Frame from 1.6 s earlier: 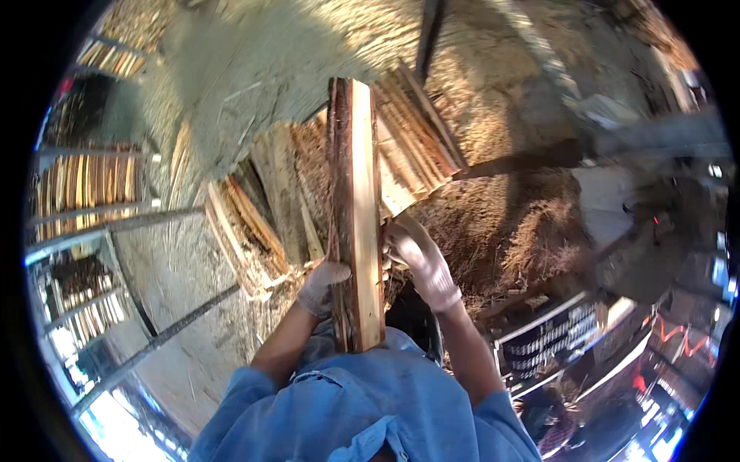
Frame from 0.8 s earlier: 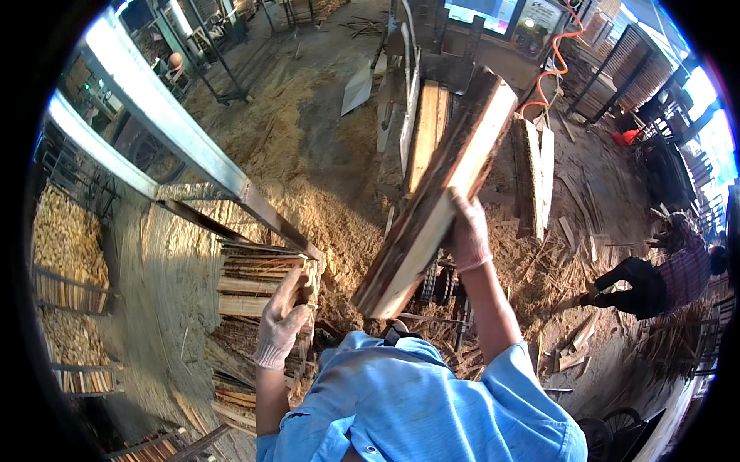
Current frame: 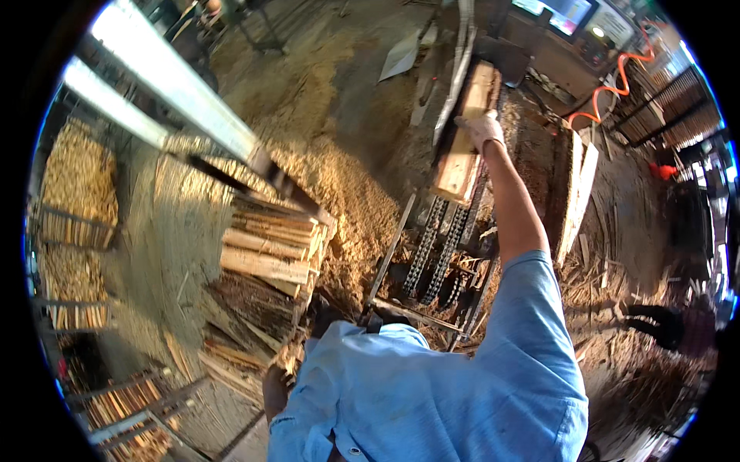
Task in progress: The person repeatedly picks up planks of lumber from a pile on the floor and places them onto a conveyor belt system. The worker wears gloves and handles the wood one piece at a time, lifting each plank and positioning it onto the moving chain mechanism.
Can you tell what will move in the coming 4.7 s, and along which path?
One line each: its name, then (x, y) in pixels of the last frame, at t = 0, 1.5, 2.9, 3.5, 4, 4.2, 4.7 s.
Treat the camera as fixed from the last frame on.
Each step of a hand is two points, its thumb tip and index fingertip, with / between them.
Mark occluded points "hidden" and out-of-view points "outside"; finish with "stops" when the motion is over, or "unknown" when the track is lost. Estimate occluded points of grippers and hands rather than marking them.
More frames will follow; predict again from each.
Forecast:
bunch of pale planks with dark bark edges: (467, 133) hidden hidden hidden (467, 156) stops
bunch of light tan planks: (266, 256) (269, 261) (255, 261) (279, 267) (244, 264) (225, 247) (385, 183)
left hand: (277, 366)/(277, 359) (319, 361)/(310, 355) (286, 295)/(285, 299) (303, 281)/(297, 287) (303, 320)/(271, 313) (301, 328)/(254, 315) (350, 311)/(328, 280)
right hand: (459, 118)/(492, 116) (308, 245)/(324, 252) (284, 272)/(290, 278) (314, 283)/(304, 288) (284, 300)/(289, 297) (248, 304)/(263, 288) (353, 263)/(388, 224)

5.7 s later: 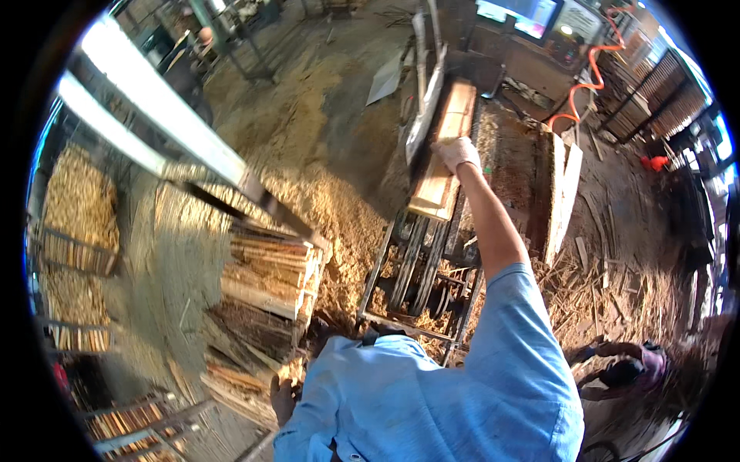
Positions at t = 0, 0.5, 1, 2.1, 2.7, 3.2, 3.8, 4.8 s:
bunch of rough bark-edged slabs: (264, 289) (264, 289) (264, 289) (264, 289) (259, 286) (257, 296) (263, 275) (230, 239)
wide pale planks with bark edges: (259, 300) (259, 300) (259, 300) (257, 294) (247, 296) (237, 301) (223, 291) (201, 260)
left hand: (287, 375)/(278, 369) (304, 358)/(297, 352) (325, 375)/(316, 368) (290, 331)/(283, 332) (251, 301)/(270, 303) (266, 327)/(278, 317) (259, 317)/(278, 304) (220, 329)/(237, 313)
right hand: (443, 146)/(458, 151) (357, 269)/(358, 234) (297, 318)/(311, 293) (294, 310)/(305, 287) (269, 309)/(285, 294) (269, 342)/(283, 314) (245, 293)/(250, 292) (225, 304)/(230, 271)

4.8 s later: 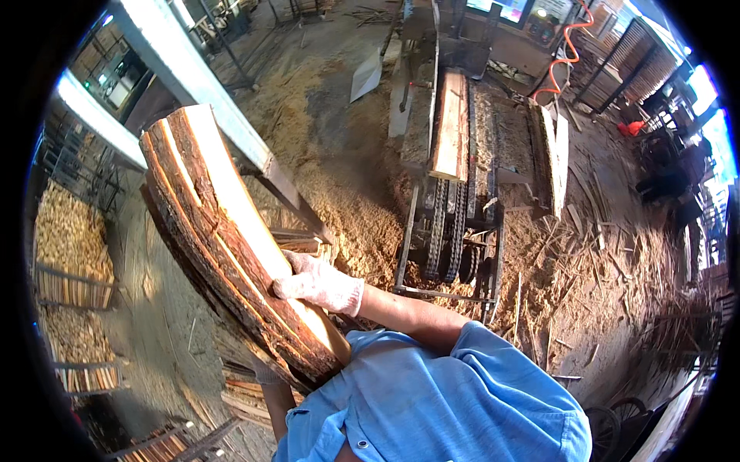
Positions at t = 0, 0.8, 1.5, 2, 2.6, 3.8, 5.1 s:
bunch of rough bark-edged slabs: (249, 237) (455, 128) (450, 123) (450, 123) (450, 123) hidden hidden
wide pale planks with bark edges: (220, 263) (242, 355) (243, 317) (297, 263) (347, 231) (478, 182) (495, 113)
left hand: (246, 339)/(259, 320) (248, 392)/(261, 377) (268, 365)/(274, 353) (315, 341)/(320, 305) (368, 340)/(326, 283) (387, 302)/(347, 263) (353, 343)/(343, 334)
right hand: (271, 290)/(262, 261) (447, 118)/(449, 124) (437, 152)/(445, 130) (312, 267)/(279, 252) (344, 191)/(310, 221) (480, 170)/(469, 170) (493, 81)/(491, 85)

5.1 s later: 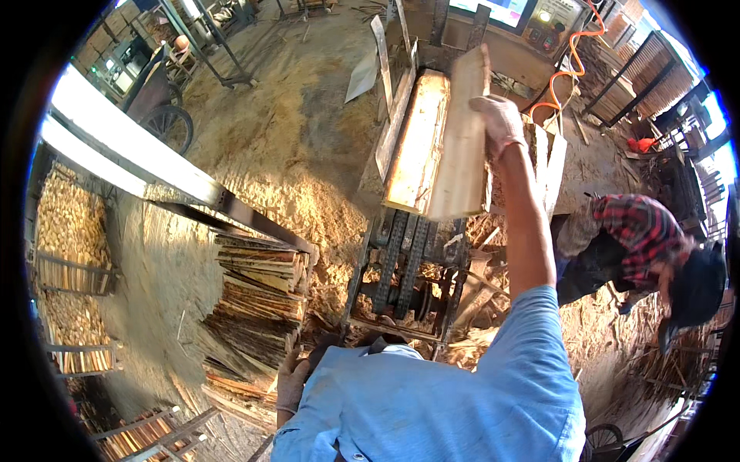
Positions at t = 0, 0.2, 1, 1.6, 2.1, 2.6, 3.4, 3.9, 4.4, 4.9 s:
wide pale planks with bark edges: (462, 139) (465, 121) (424, 141) (410, 168) (410, 168) (410, 168) (410, 168) (410, 168) hidden hidden
sawdust-covered grey plank: hidden hidden hidden (217, 369) (219, 359) (221, 365) (250, 341) (428, 292) (400, 148) (394, 158)
left hand: (305, 364)/(300, 352) (303, 365)/(299, 355) (305, 367)/(301, 356) (294, 362)/(291, 356) (260, 371)/(246, 383) (253, 375)/(255, 377) (280, 375)/(282, 373) (286, 373)/(287, 379) (285, 390)/(287, 388) (290, 409)/(295, 416)
right hand: (464, 100)/(463, 103) (460, 104)/(463, 99) (406, 142)/(438, 132) (336, 341)/(336, 307) (299, 377)/(299, 357) (274, 383)/(281, 373) (297, 369)/(306, 364) (439, 345)/(435, 338) (419, 171)/(423, 168) (390, 176)/(407, 163)

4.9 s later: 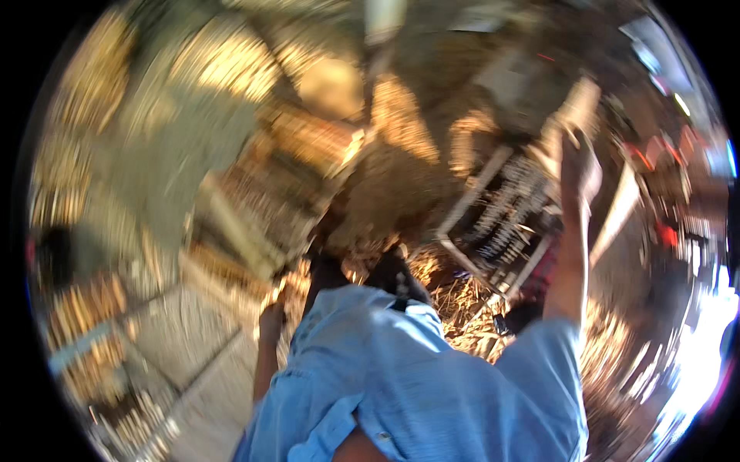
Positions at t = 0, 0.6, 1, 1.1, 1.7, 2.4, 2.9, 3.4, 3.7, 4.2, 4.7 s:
bunch of yellowish planks with dark bark: (240, 225) (247, 226) (249, 226) (249, 226) (246, 242) (237, 243) (256, 238) (294, 127) (568, 167) (563, 121) (546, 110)
left hand: (282, 303)/(283, 311) (267, 258)/(241, 265) (266, 242)/(248, 262) (267, 243)/(248, 262) (255, 254)/(248, 261) (245, 269)/(258, 264) (251, 259)/(275, 243) (328, 235)/(334, 209) (521, 255)/(518, 182) (304, 266)/(296, 256) (289, 291)/(293, 292)
right hand: (561, 136)/(570, 134) (306, 248)/(318, 231) (272, 264)/(280, 235) (271, 264)/(280, 238) (278, 258)/(279, 236) (258, 286)/(267, 263) (285, 292)/(300, 251) (360, 270)/(364, 210) (524, 257)/(529, 224) (567, 129)/(557, 146) (555, 114)/(564, 126)

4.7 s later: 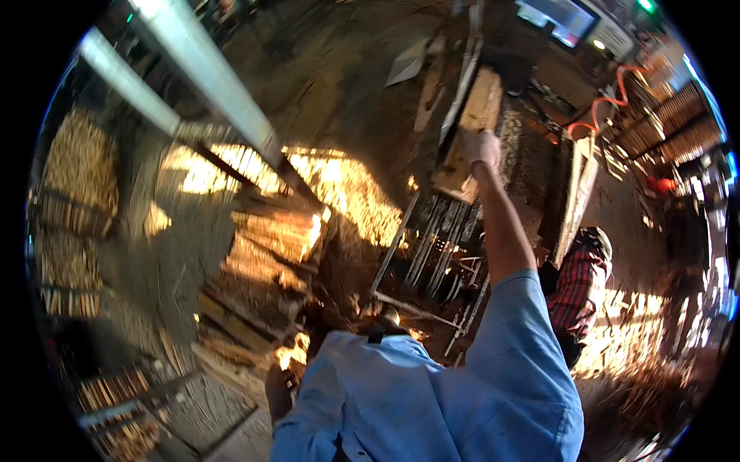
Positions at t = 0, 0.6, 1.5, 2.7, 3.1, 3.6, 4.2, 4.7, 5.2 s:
thick knotty yellow-brown plank: (237, 323) (237, 323) (240, 315) (262, 291) (249, 263) (279, 237) (464, 218) (480, 131) (475, 126)
left hand: (277, 361)/(283, 363) (288, 364)/(291, 361) (251, 318)/(251, 331) (274, 325)/(261, 302) (274, 334)/(269, 294) (296, 345)/(297, 304) (327, 330)/(326, 309) (282, 369)/(283, 363) (287, 344)/(291, 339)
right hand: (472, 135)/(488, 141) (381, 256)/(385, 224) (317, 359)/(324, 346) (276, 281)/(262, 299) (261, 286)/(261, 263) (296, 300)/(295, 239) (483, 208)/(474, 200) (478, 120)/(493, 124) (477, 128)/(488, 130)

